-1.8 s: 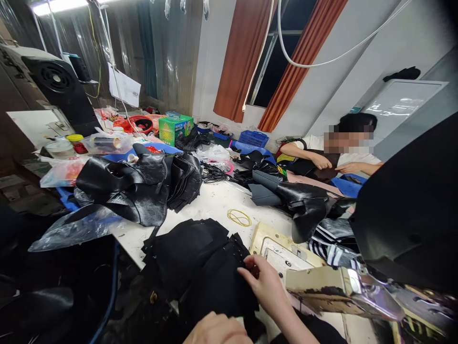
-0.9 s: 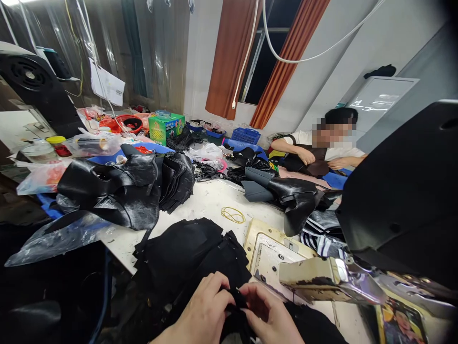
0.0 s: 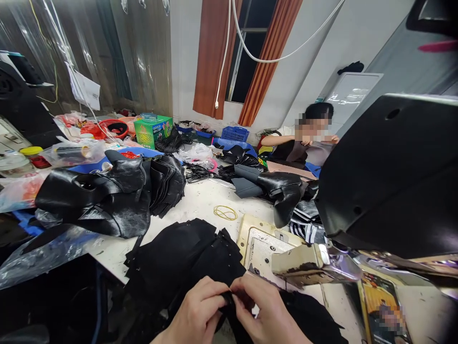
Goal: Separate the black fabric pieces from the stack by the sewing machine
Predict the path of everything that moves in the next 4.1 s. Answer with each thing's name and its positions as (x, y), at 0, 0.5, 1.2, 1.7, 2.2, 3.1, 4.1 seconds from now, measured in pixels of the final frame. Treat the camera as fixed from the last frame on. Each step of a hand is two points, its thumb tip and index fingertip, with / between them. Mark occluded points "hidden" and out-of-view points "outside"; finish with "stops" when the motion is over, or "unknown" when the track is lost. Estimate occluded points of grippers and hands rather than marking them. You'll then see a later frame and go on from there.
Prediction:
bunch of black fabric pieces: (229, 315) (230, 340) (226, 321) (223, 310) (229, 329) (225, 337) (212, 336)
left hand: (214, 302)/(230, 310) (216, 330)/outside unknown
right hand: (237, 293)/(230, 299) (246, 279)/(240, 282) (233, 280)/(231, 273) (239, 293)/(235, 292) (240, 304)/(229, 306) (239, 317)/(230, 322) (233, 314)/(215, 314)

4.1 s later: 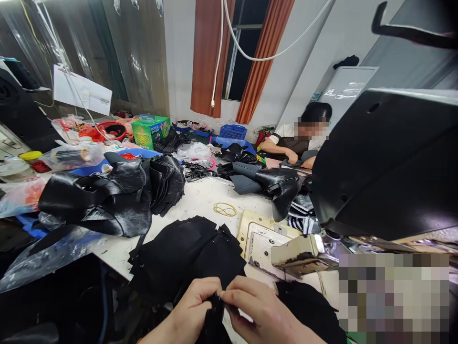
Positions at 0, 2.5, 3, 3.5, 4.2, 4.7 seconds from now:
bunch of black fabric pieces: (214, 323) hidden hidden (217, 309) (210, 320) (204, 320)
right hand: (234, 302)/(217, 303) (219, 263)/(221, 256) (222, 254)/(225, 259) unknown

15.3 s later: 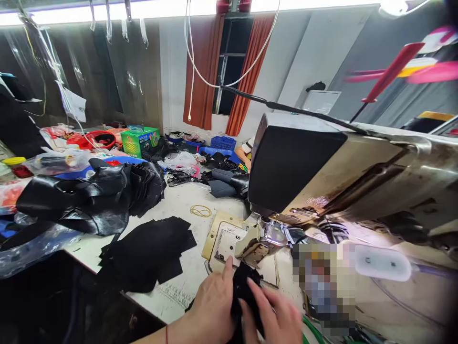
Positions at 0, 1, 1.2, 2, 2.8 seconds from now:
bunch of black fabric pieces: (243, 296) (237, 297) stops
left hand: (227, 309)/(226, 259) (214, 312)/(223, 263) (216, 304)/(227, 265) (213, 306)/(226, 263) (208, 309)/(222, 261)
right hand: (241, 297)/(241, 286) (248, 285)/(244, 285) (238, 291)/(236, 295) (240, 290)/(239, 290) (262, 290)/(254, 284)

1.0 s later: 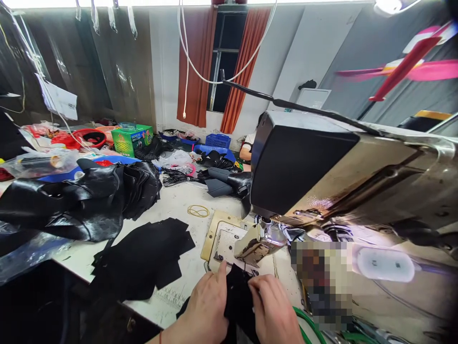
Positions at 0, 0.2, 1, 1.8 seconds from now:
right hand: (249, 286)/(245, 285) (239, 292)/(238, 296) (241, 291)/(240, 290) (263, 290)/(255, 284)

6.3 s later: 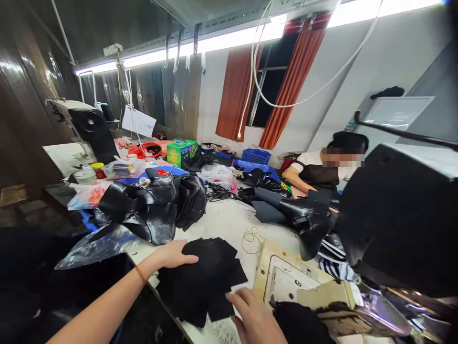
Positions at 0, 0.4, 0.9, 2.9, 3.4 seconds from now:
stack of black fabric panels: (200, 278) (200, 281) (209, 282) stops
left hand: (195, 257)/(190, 251) (192, 273)/(199, 249) (193, 264)/(197, 252) (203, 311)/(215, 291) (215, 309)/(219, 303)

